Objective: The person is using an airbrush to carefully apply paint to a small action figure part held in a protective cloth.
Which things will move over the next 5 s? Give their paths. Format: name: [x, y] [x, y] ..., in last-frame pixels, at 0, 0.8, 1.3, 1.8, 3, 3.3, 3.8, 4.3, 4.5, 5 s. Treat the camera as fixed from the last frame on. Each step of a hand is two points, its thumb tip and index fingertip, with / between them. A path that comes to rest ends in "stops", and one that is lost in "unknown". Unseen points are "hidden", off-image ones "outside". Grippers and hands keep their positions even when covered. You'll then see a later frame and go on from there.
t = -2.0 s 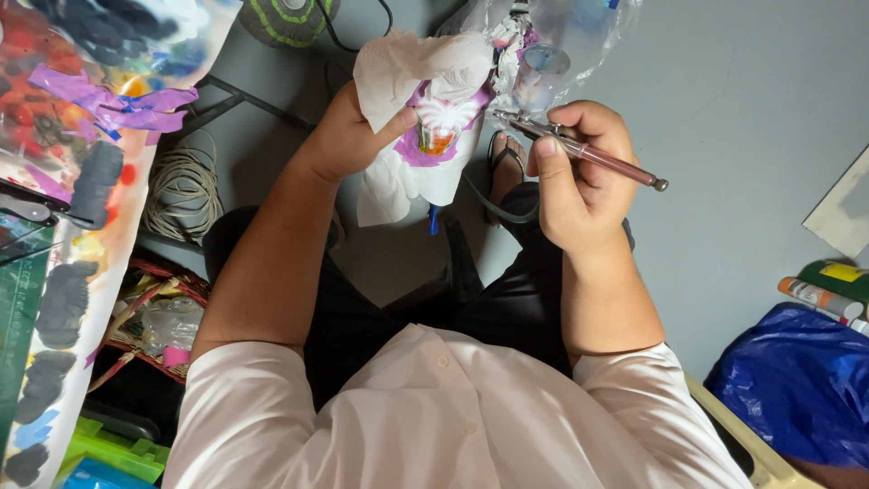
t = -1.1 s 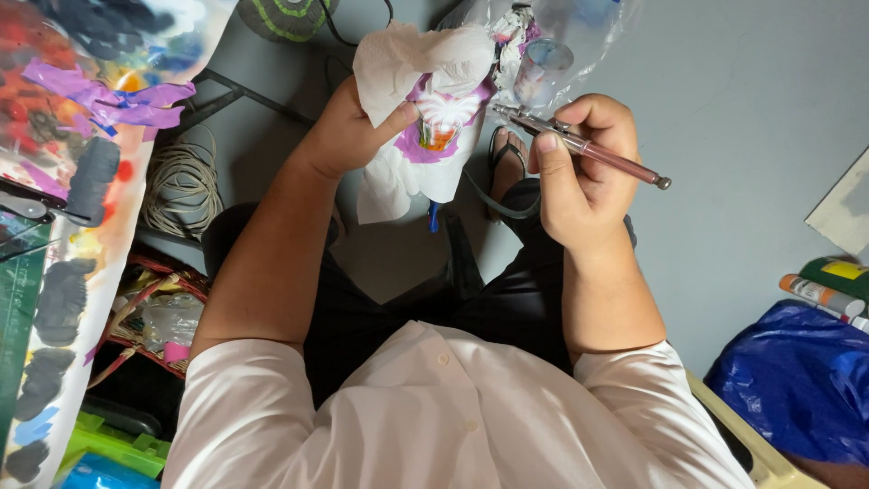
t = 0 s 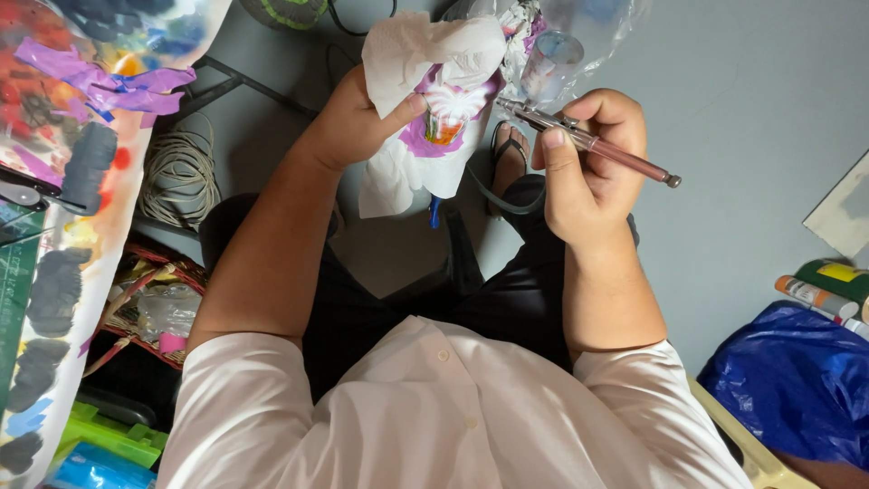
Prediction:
action figure wrapped in white tissue and purple tape: [434, 117] [436, 116] [435, 115] [436, 114] [435, 106] [436, 105] [433, 105] [434, 104] [434, 104] [430, 96]
silver airbrush with red handle: [587, 140] [572, 145] [565, 148] [565, 148] [559, 130] [558, 130] [552, 129] [550, 130] [550, 129] [562, 123]
left hand: [416, 107]/[426, 72] [418, 108]/[430, 70] [419, 106]/[431, 75] [421, 106]/[430, 78] [427, 85]/[436, 63] [428, 86]/[436, 64] [425, 84]/[435, 63] [425, 82]/[434, 65] [425, 85]/[433, 63] [408, 70]/[425, 58]
right hand: [554, 134]/[576, 113] [539, 137]/[561, 118] [533, 140]/[550, 121] [534, 139]/[553, 122] [530, 121]/[549, 104] [528, 124]/[546, 105] [523, 122]/[541, 106] [523, 124]/[538, 108] [522, 124]/[540, 106] [531, 117]/[554, 83]

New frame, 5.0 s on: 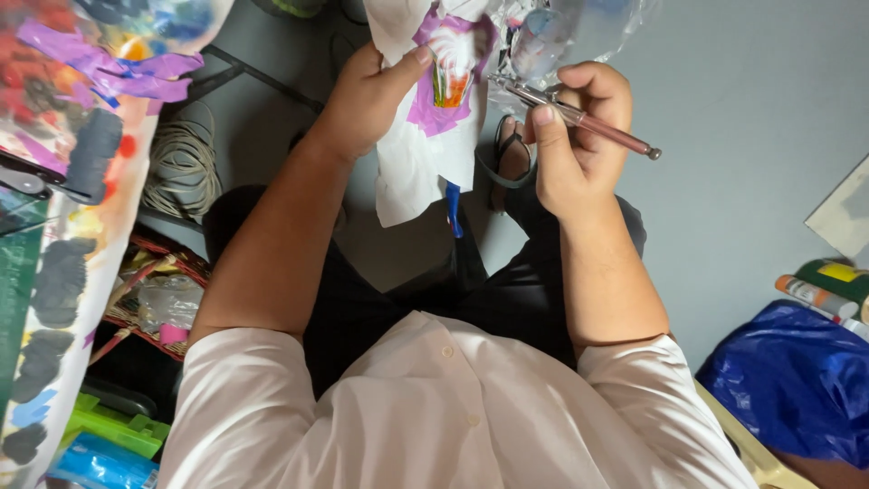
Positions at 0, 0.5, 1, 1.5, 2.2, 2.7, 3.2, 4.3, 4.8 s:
left hand: [418, 60]/[434, 48] [414, 62]/[428, 32] [423, 62]/[437, 40] [425, 66]/[440, 45] [424, 67]/[442, 48] [422, 66]/[438, 43] [427, 68]/[444, 49] [428, 67]/[445, 56] [417, 54]/[424, 63]
right hand: [543, 109]/[567, 74] [556, 105]/[572, 76] [550, 109]/[569, 87] [549, 110]/[569, 90] [551, 106]/[570, 86] [549, 104]/[571, 86] [553, 103]/[574, 85] [559, 97]/[580, 79] [542, 103]/[557, 79]

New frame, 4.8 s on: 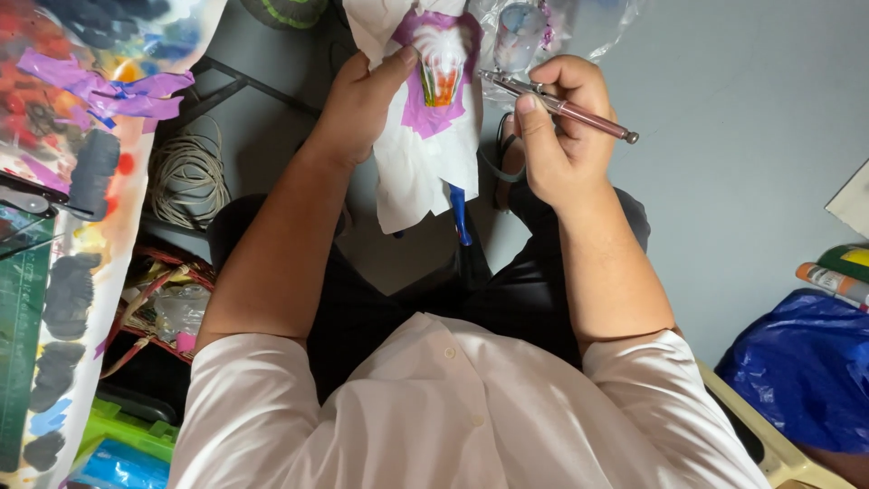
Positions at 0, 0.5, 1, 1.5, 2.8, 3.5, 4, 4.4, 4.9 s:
left hand: [403, 58]/[412, 67] [404, 58]/[410, 67] [406, 56]/[407, 77] [404, 58]/[413, 70] [405, 61]/[417, 60] [403, 61]/[414, 54] [397, 59]/[420, 55] stops
right hand: [528, 99]/[540, 75] [527, 99]/[543, 80] [518, 109]/[531, 89] [515, 113]/[526, 92] [533, 96]/[545, 74] [534, 97]/[551, 77] [535, 99]/[554, 80] stops

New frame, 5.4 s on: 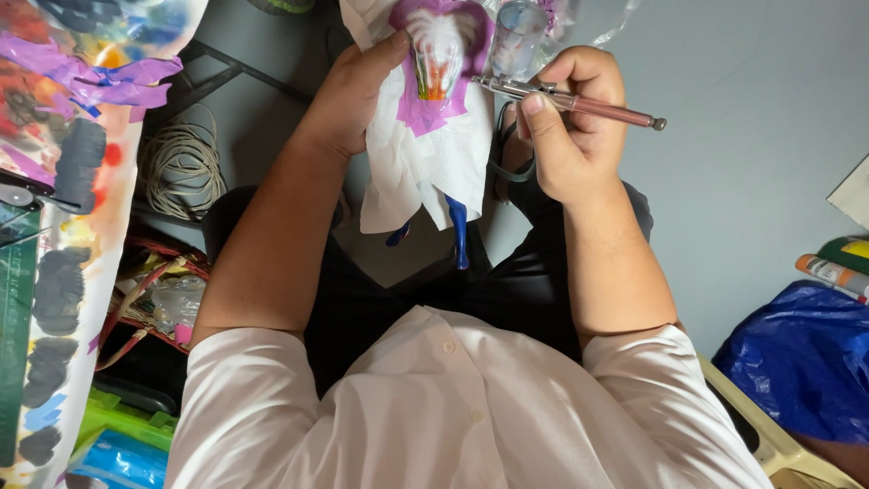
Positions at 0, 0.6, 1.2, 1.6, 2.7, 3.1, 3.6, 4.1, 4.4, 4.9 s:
action figure wrapped in white tissue and purple tape: [430, 86] [432, 86] [432, 85] [431, 84] [412, 97] stops
silver airbrush with red handle: [568, 101] [569, 98] [565, 104] [561, 108] [492, 102] [493, 101] [494, 96] [497, 93] stops
left hand: [396, 44]/[426, 38] [401, 41]/[429, 37] [399, 42]/[428, 48] [399, 42]/[427, 39] [404, 46]/[412, 53] [402, 44]/[409, 56] [404, 42]/[410, 46] [409, 46]/[416, 57] [411, 42]/[412, 43] [409, 42]/[414, 43]
right hand: [534, 97]/[552, 76] [535, 98]/[554, 75] [529, 103]/[546, 83] [523, 108]/[540, 88] [469, 97]/[475, 79] [471, 97]/[477, 78] [472, 94]/[478, 75] [475, 91]/[481, 72] stops

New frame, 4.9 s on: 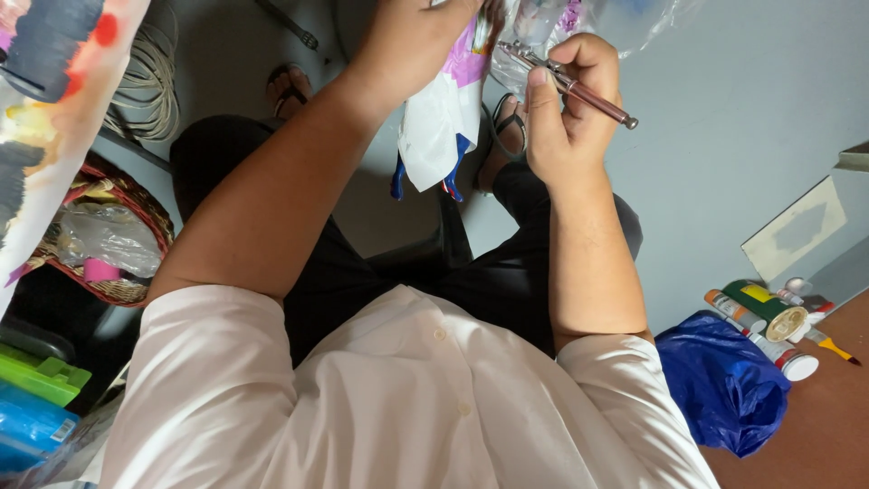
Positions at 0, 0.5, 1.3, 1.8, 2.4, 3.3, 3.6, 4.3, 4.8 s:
silver airbrush with red handle: [566, 83] [573, 82] [576, 83] [579, 75] [579, 76] [575, 79] [570, 85] [575, 82] [596, 78]
left hand: outside outside/[469, 8] outside/[472, 18] [468, 8]/[472, 19] [468, 11]/[474, 20] [470, 13]/[477, 23] [470, 14]/[473, 22] [470, 13]/[472, 21] [470, 10]/[469, 10]
right hand: [541, 73]/[560, 56] [547, 70]/[565, 52] [548, 72]/[567, 54] [554, 61]/[576, 43] [554, 61]/[575, 45] [550, 67]/[569, 49] [546, 73]/[561, 57] [549, 72]/[565, 56] [571, 66]/[590, 40]

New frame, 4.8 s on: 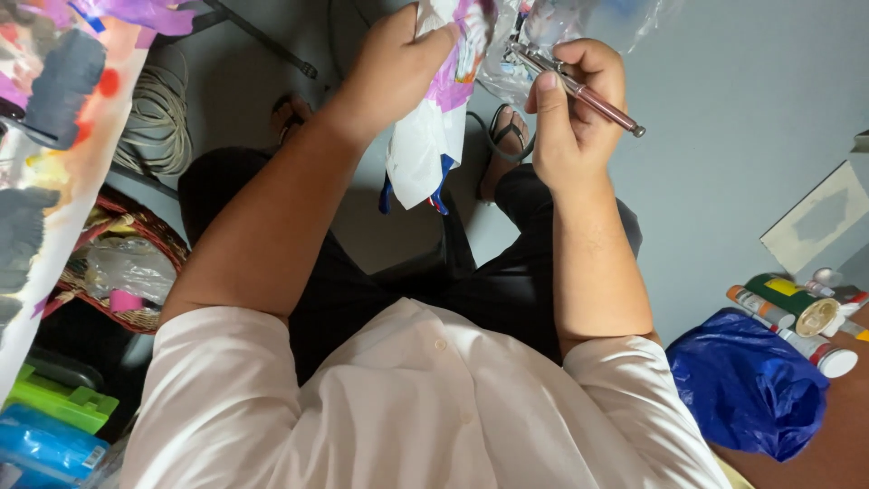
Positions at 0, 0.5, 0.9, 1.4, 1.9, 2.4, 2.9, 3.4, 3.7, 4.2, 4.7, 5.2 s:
left hand: [449, 34]/[450, 33] [452, 38]/[455, 34] [451, 38]/[454, 32] [451, 37]/[455, 33] [451, 42]/[452, 37] [453, 46]/[455, 40] stops

